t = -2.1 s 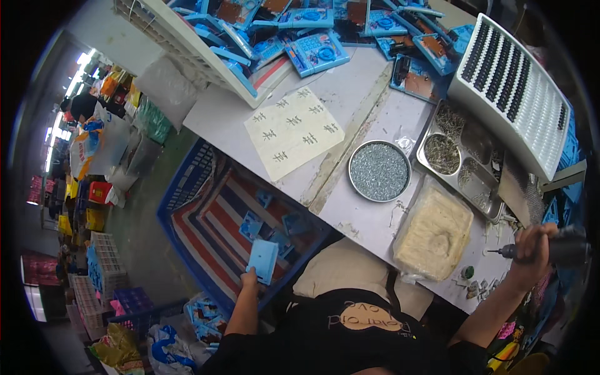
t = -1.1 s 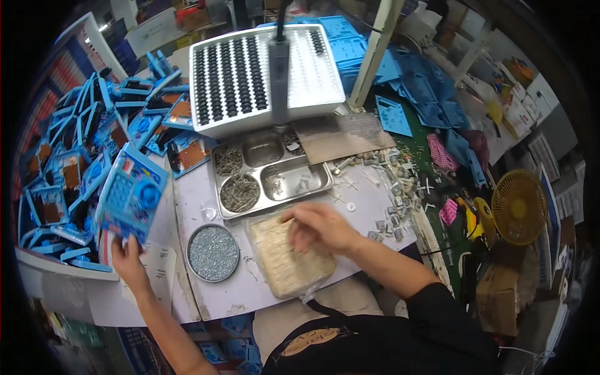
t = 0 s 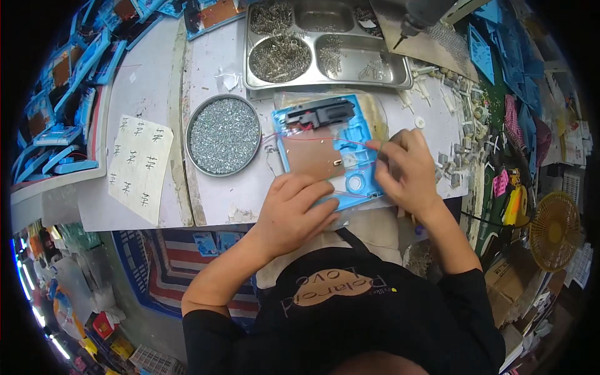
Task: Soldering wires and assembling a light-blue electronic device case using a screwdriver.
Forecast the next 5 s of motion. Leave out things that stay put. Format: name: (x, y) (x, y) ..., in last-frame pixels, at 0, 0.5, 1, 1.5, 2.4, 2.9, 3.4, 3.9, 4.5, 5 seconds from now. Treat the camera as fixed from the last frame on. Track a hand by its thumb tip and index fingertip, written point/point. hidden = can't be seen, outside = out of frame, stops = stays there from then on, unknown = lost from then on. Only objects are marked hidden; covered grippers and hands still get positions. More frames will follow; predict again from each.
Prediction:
light-blue device case with brown circuit board: (326, 153) (333, 143) (335, 146) (334, 140) (336, 149) (333, 148) (329, 148) (328, 149) (338, 143) (338, 143)
white plastic latch with stem: hidden hidden hidden hidden hidden hidden hidden (434, 94) (453, 109) (398, 191)
left hand: (329, 213)/(334, 201) (353, 218)/(363, 199) (307, 215)/(301, 216) (309, 213)/(310, 202) (307, 212)/(309, 203) (308, 213)/(311, 200) (307, 212)/(310, 200) (304, 217)/(307, 203) (372, 60)/(372, 57) (341, 171)/(342, 156)
right hand: (384, 161)/(373, 142) (371, 223)/(367, 212) (331, 214)/(323, 190) (327, 214)/(321, 191) unknown

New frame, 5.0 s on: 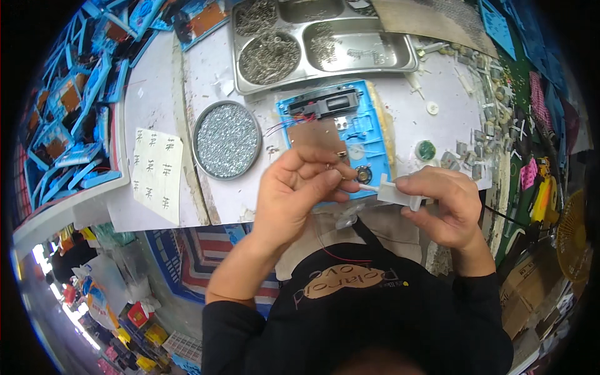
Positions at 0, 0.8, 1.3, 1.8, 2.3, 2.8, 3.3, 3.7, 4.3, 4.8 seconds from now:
white plastic latch with stem: (396, 194) (440, 179) (433, 164) (370, 152) (363, 152) (370, 150) stops
small silver motor: hidden hidden hidden hidden hidden (492, 109) (460, 106) (422, 152) (468, 156) (461, 144)
left hand: (332, 173)/(335, 157) (366, 144)/(366, 138) (373, 159)/(369, 153) (336, 143)/(333, 140) (339, 143)/(336, 140) (333, 145)/(331, 143) (373, 155)/(363, 128) (421, 160)/(417, 140) (431, 13)/(418, 6) (447, 7)/(444, 6)
right hand: (402, 209)/(403, 184) (445, 190)/(437, 164) (437, 173)/(434, 149) (387, 161)/(378, 144) (379, 161)/(370, 144) (490, 108)/(494, 101) (458, 119)/(465, 101) (428, 167)/(428, 145) (477, 171)/(462, 135) (459, 158)/(461, 131)

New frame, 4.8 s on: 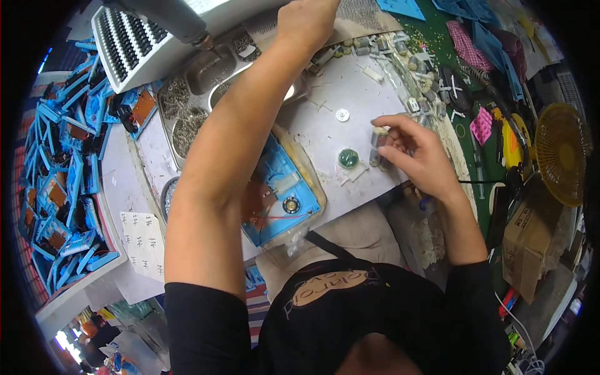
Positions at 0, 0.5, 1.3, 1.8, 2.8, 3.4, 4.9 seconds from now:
small silver motor: (380, 137) (354, 152) (314, 194) (312, 215) (303, 140) (285, 156) hidden
left hand: (326, 9)/(324, 9) (289, 208)/(290, 199) (309, 216)/(295, 199) (297, 221)/(287, 215) (291, 195)/(284, 181) (244, 197)/(239, 195) (260, 198)/(253, 183)
right hand: (382, 152)/(375, 125) (363, 155)/(350, 141) (320, 214)/(302, 183) (317, 223)/(306, 207) (306, 151)/(299, 131) (288, 160)/(286, 148) (268, 163)/(263, 158)

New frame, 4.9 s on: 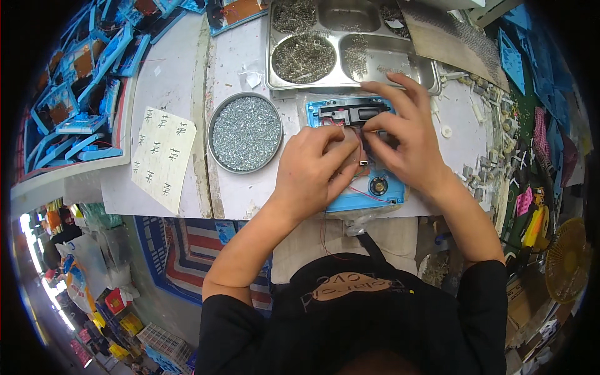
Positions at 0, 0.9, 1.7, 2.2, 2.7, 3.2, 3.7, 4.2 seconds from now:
black-handled soldering iron: hidden hidden (546, 223) (454, 180) (442, 178) (443, 183) (458, 187) (462, 188)
left hand: (348, 162)/(352, 144) (370, 133)/(369, 125) (375, 138)/(380, 132) stops
right hand: (375, 133)/(377, 127) (407, 137)/(411, 132) (557, 232)/(556, 219) (458, 192)/(460, 176) (439, 188)/(445, 173) (437, 193)/(446, 179) (454, 200)/(463, 185) (459, 200)/(467, 187)

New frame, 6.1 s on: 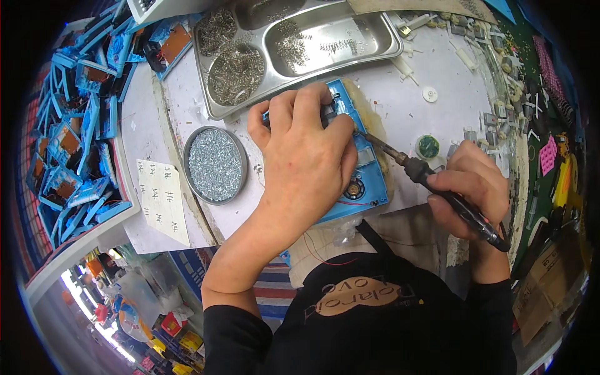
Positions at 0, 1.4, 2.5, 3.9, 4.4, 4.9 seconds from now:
black-handled soldering iron: (430, 178) (446, 177) (419, 129) (311, 113) (315, 103) (324, 96)
left hand: (344, 141)/(341, 131) (342, 140)/(339, 132) (315, 143)/(320, 134) (324, 146)/(323, 139) (317, 140)/(317, 133) (311, 137)/(308, 129)
right hand: (428, 194)/(433, 176) (442, 192)/(451, 175) (416, 161)/(421, 114) (322, 139)/(286, 108) (325, 122)/(288, 97) (328, 125)/(300, 88)

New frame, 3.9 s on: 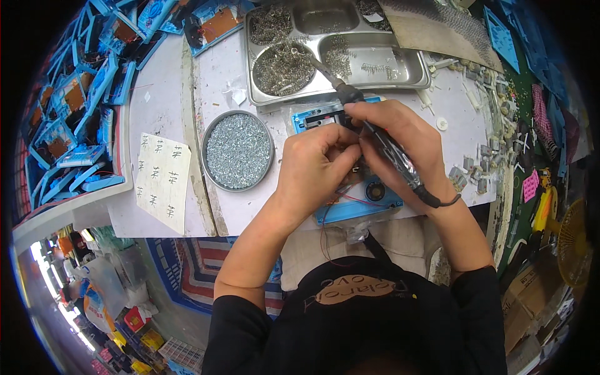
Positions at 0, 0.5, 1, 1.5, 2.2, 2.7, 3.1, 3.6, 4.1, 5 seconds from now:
black-handled soldering iron: (366, 117) (371, 110) (376, 106) (441, 160) (412, 174) (423, 174) (422, 171) (414, 165) (413, 164) (426, 173)
left hand: (355, 150)/(355, 144) (352, 144)/(351, 138) (349, 139)/(346, 133) (348, 141)/(338, 140) (343, 139)/(337, 139) (344, 137)/(336, 139) (343, 141)/(335, 142) (342, 140)/(333, 140) stops
right hand: (364, 141)/(351, 107) (370, 128)/(356, 98) (369, 132)/(363, 95) (434, 171)/(444, 145) (406, 177)/(408, 164) (417, 180)/(420, 166) (417, 179)/(420, 162) (410, 174)/(409, 157) (409, 172)/(407, 156) (419, 183)/(424, 162)

